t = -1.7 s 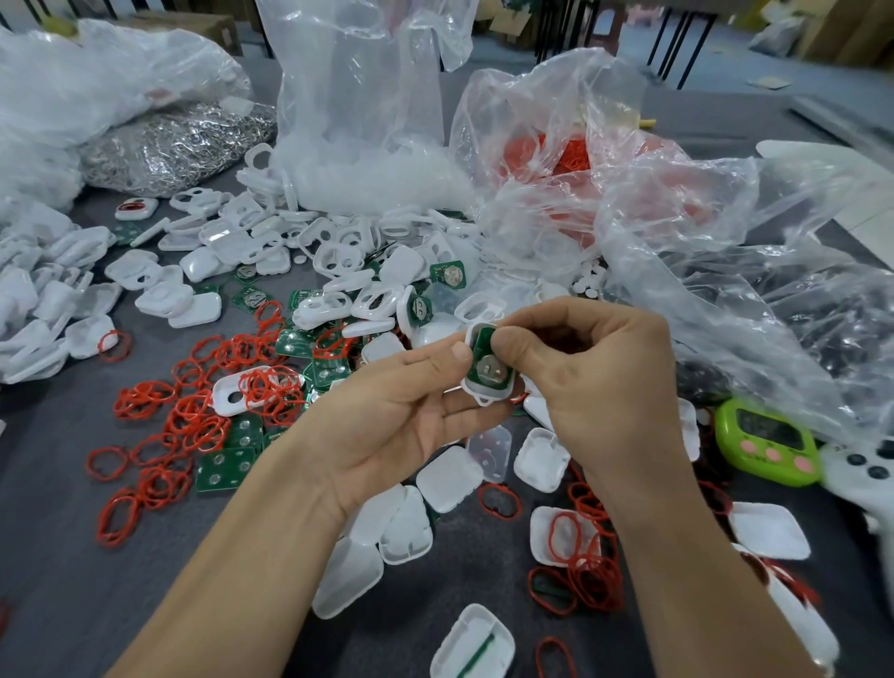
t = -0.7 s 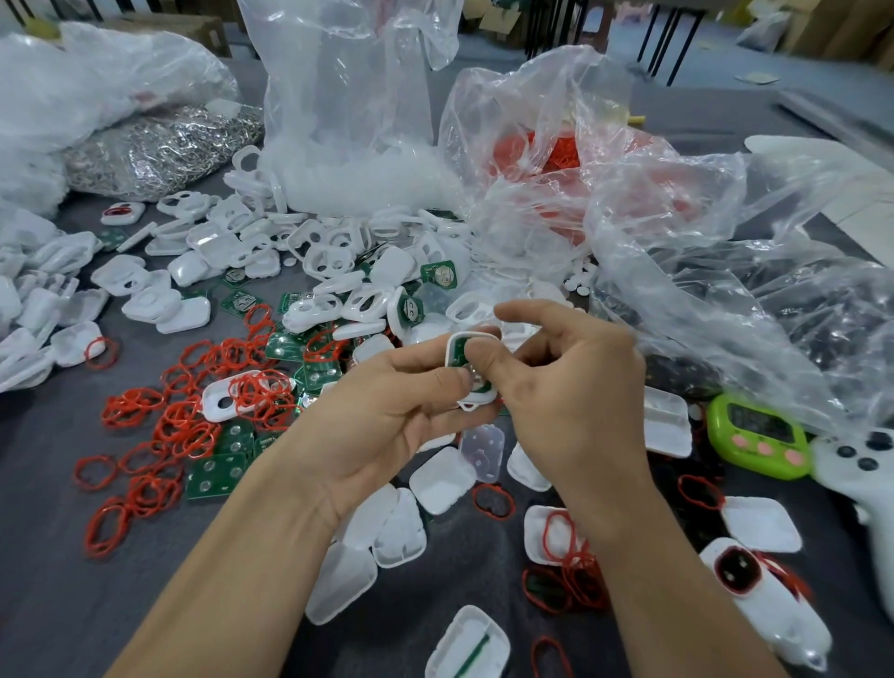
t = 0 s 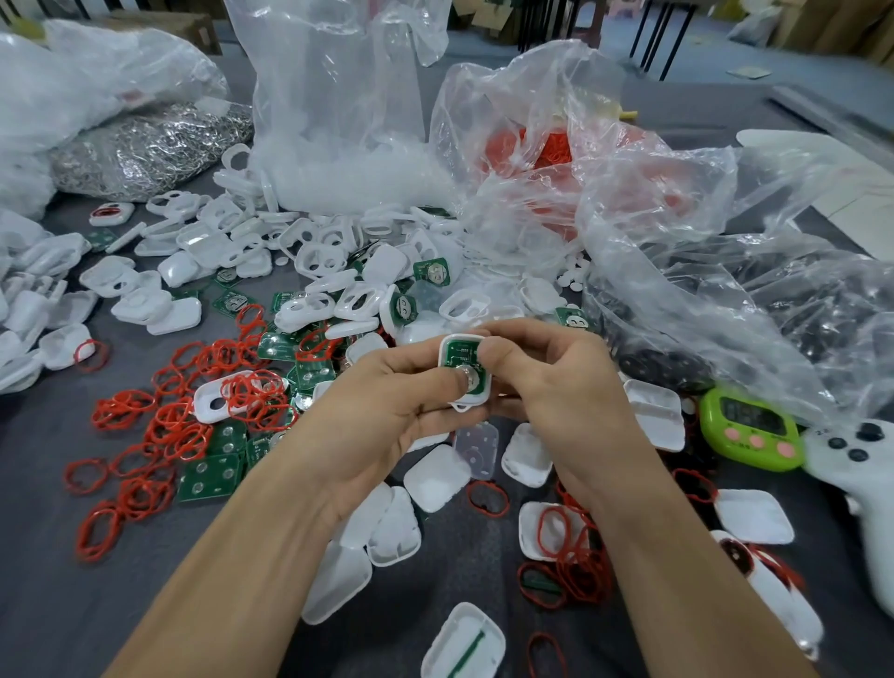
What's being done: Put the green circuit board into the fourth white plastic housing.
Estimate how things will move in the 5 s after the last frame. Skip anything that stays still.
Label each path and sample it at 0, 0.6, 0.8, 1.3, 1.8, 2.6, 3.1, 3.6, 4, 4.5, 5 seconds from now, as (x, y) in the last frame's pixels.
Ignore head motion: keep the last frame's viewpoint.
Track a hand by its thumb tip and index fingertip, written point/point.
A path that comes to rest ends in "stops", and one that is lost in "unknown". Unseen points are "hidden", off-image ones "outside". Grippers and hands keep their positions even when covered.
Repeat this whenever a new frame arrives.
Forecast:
green circuit board: (465, 363) (465, 362) (467, 361) (459, 368) (457, 364) (449, 367) (444, 371) (432, 362) (439, 367) (444, 372) (451, 377)
white plastic housing with circuit board: (465, 370) (469, 374) (471, 372) (466, 376) (456, 371) (448, 372) (446, 377) (431, 366) (437, 371) (444, 376) (453, 386)
white plastic back cover: (532, 407) (532, 407) (532, 407) (532, 407) (532, 407) (532, 407) (532, 407) (532, 407) (535, 404) (546, 329) (477, 356)
left hand: (464, 381)/(490, 355) (474, 383)/(497, 358) (474, 382)/(495, 356) (470, 395)/(492, 357) (460, 386)/(487, 361) (449, 374)/(480, 358) (455, 374)/(469, 352) (439, 362)/(454, 343) (444, 369)/(457, 344) (438, 361)/(465, 351) (464, 378)/(478, 360)
right hand: (483, 347)/(471, 338) (477, 349)/(473, 340) (473, 346)/(466, 330) (460, 361)/(460, 343) (476, 365)/(457, 339) (533, 334)/(515, 312) (566, 306)/(553, 320) (536, 401)/(515, 400) (544, 409)/(500, 371) (542, 363)/(544, 304) (483, 372)/(488, 340)

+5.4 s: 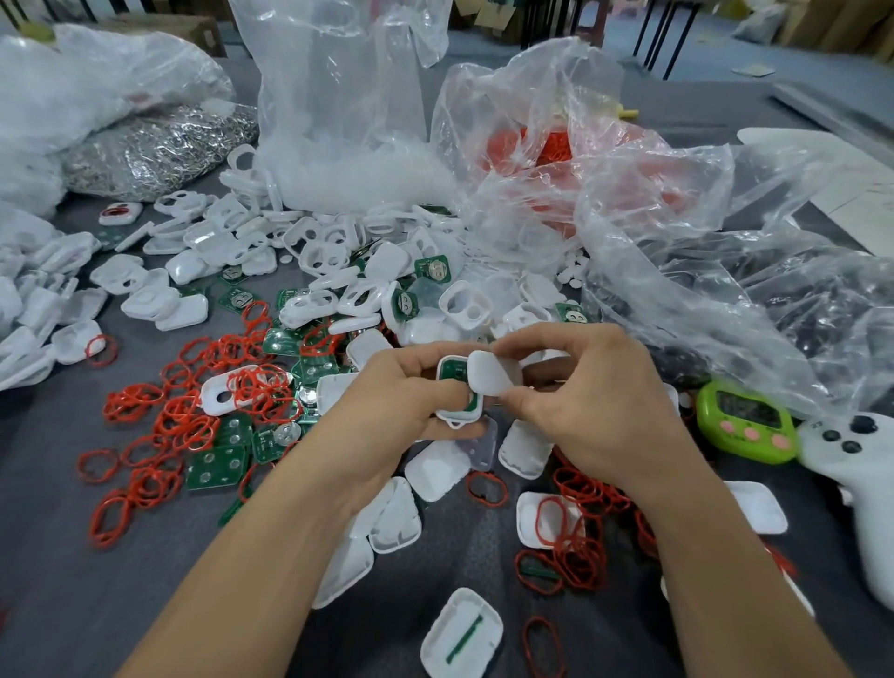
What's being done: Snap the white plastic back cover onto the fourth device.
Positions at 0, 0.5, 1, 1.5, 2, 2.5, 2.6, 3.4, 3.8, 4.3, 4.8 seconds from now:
white plastic housing with circuit board: (458, 390) (455, 397) (456, 429) (461, 422) (459, 385) (468, 377) (473, 376) (474, 377) (475, 381) (485, 372) (478, 384)
white plastic back cover: (492, 373) (479, 383) (457, 424) (460, 419) (458, 384) (467, 375) (472, 374) (475, 375) (476, 379) (486, 370) (479, 382)
left hand: (468, 405)/(498, 361) (454, 354)/(491, 373) (438, 324)/(499, 400) (442, 333)/(494, 394) (455, 369)/(488, 356) (462, 361)/(501, 338) (463, 363)/(502, 334) (464, 353)/(456, 338) (467, 353)/(460, 334) (470, 349)/(485, 340) (461, 354)/(471, 345)
right hand: (497, 394)/(490, 355) (495, 404)/(473, 350) (484, 426)/(442, 389) (492, 409)/(436, 384) (503, 341)/(486, 359) (486, 356)/(489, 348) (485, 357)/(486, 352) (483, 355)/(487, 350) (482, 349)/(486, 355) (493, 341)/(501, 350) (490, 350)/(489, 360)

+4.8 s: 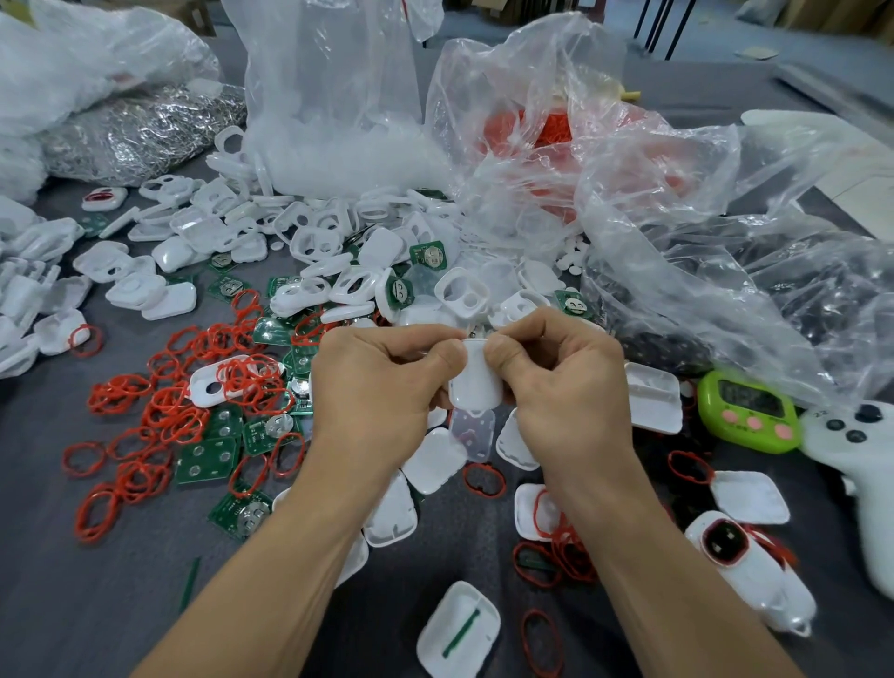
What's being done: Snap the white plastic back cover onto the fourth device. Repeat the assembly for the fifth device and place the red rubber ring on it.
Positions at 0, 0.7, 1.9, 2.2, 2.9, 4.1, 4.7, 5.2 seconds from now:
white plastic housing with circuit board: (475, 375) (476, 356) (463, 341) (498, 339) (485, 365) (721, 480) (684, 482) (684, 482)
white plastic back cover: (475, 373) (475, 354) (463, 335) hidden hidden hidden hidden hidden
left hand: (457, 344)/(467, 335) (461, 355)/(465, 320) (465, 329)/(462, 287) (479, 359)/(473, 288) (469, 353)/(499, 320) (517, 383)/(545, 343) (531, 422)/(535, 312) (442, 368)/(444, 304)
right hand: (487, 340)/(486, 350) (489, 375)/(484, 330) (476, 337)/(451, 323) (479, 333)/(460, 303) (484, 353)/(461, 343) (718, 480)/(728, 495) (717, 411)/(661, 392) (598, 332)/(567, 316)

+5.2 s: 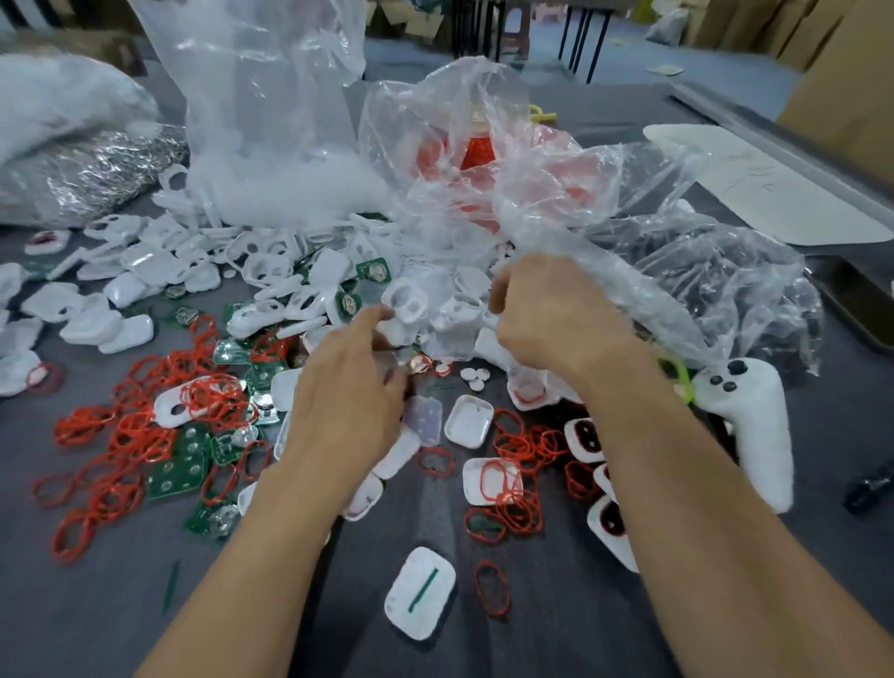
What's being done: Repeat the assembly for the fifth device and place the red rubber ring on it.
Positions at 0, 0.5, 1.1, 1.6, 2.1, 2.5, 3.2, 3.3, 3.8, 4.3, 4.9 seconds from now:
white plastic housing with cutouts: hidden (461, 273) (418, 329) (344, 327) (386, 342) (394, 337) (410, 348) (410, 349) (408, 357) (400, 354) (410, 347)
small red rubber ring: (420, 363) hidden hidden (415, 359) (426, 333) (436, 306) (420, 334) (418, 337) (411, 347) (402, 342) (417, 343)
left hand: (394, 366)/(390, 311) (389, 323)/(389, 284) (409, 310)/(426, 292) (343, 305)/(335, 291) (386, 323)/(374, 306) (388, 324)/(387, 306) (416, 338)/(407, 310) (416, 337)/(407, 312) (408, 354)/(408, 317) (397, 342)/(393, 318) (410, 357)/(411, 313)
right hand: (523, 321)/(497, 311) (472, 258)/(447, 238) (415, 328)/(407, 347) (411, 357)/(405, 350) (431, 311)/(432, 307) (433, 322)/(436, 299) (418, 336)/(414, 311) (421, 341)/(415, 313) (427, 350)/(411, 346) (414, 331)/(415, 321) (422, 337)/(421, 342)

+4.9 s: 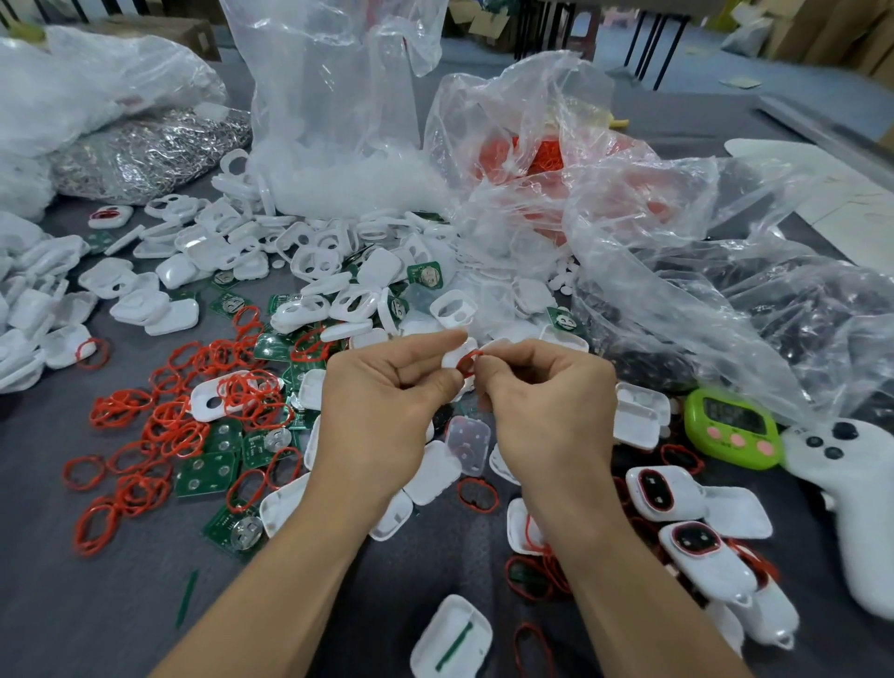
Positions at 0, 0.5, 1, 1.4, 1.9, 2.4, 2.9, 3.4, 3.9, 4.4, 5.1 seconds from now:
white plastic housing with cutouts: (461, 366) (455, 364) (451, 382) (452, 375) (444, 355) (342, 318) (333, 321) (436, 359) (441, 365) (443, 366) (460, 360)
small red rubber ring: (468, 362) (455, 350) (451, 370) (458, 361) (444, 339) (341, 306) (332, 307) (437, 345) (443, 352) (445, 353) (452, 346)
small black oval lens: hidden hidden hidden hidden hidden hidden hidden hidden hidden (673, 286) (479, 357)
left hand: (459, 377)/(467, 330) (448, 364)/(457, 331) (455, 376)/(457, 342) (447, 347)/(448, 328) (461, 345)/(477, 322) (358, 328)/(371, 315) (346, 334)/(355, 309) (442, 358)/(460, 355) (445, 373)/(464, 363) (449, 375)/(467, 362) (461, 375)/(477, 348)
right hand: (474, 356)/(474, 363) (469, 355)/(476, 337) (460, 378)/(453, 357) (454, 363)/(452, 342) (454, 363)/(446, 341) (445, 287)/(421, 279) (467, 298)/(451, 302) (701, 273)/(670, 270) (677, 294)/(638, 299) (681, 238)/(661, 239) (483, 357)/(492, 350)

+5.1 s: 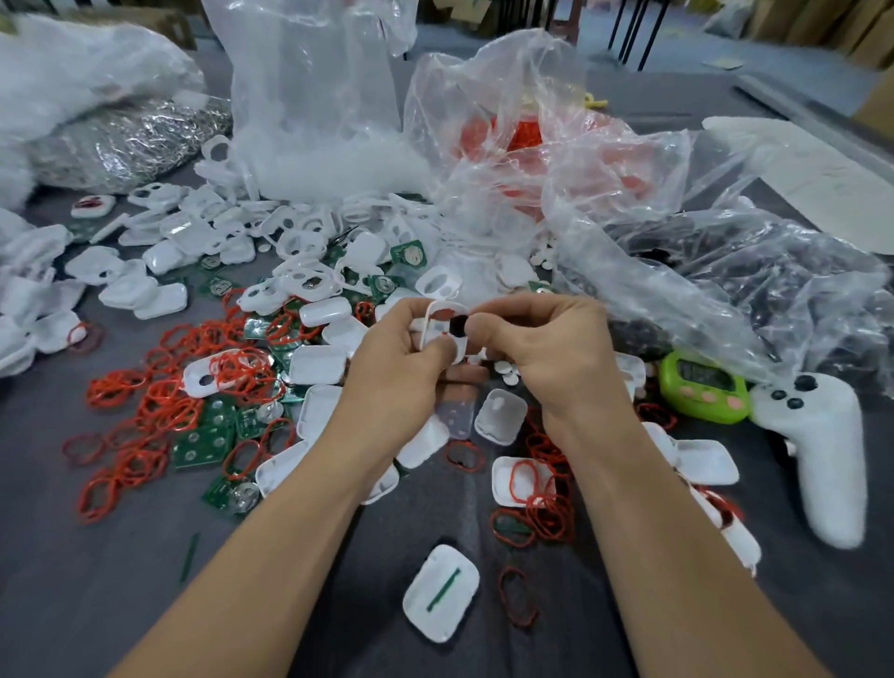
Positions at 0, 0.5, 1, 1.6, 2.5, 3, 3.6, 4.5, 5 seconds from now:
white plastic housing with cutouts: (443, 331) (434, 322) (438, 332) (417, 322) (429, 325) (451, 335) (452, 331) (463, 332) (467, 331)
small black oval lens: (460, 326) (495, 310) (479, 319) (474, 316) (467, 310) (449, 324) (446, 319) (457, 319) (455, 318)
left hand: (445, 347)/(459, 320) (450, 312)/(438, 317) (452, 315)/(435, 336) (441, 336)/(435, 326) (437, 331)/(447, 299) (460, 341)/(469, 321) (459, 330)/(460, 321) (458, 340)/(465, 326) (465, 340)/(473, 316)
right hand: (464, 327)/(471, 318) (481, 315)/(476, 304) (471, 320)/(467, 316) (458, 344)/(438, 322) (482, 304)/(485, 313) (462, 310)/(465, 324) (452, 301)/(470, 325) (463, 300)/(480, 316) (454, 308)/(466, 327)

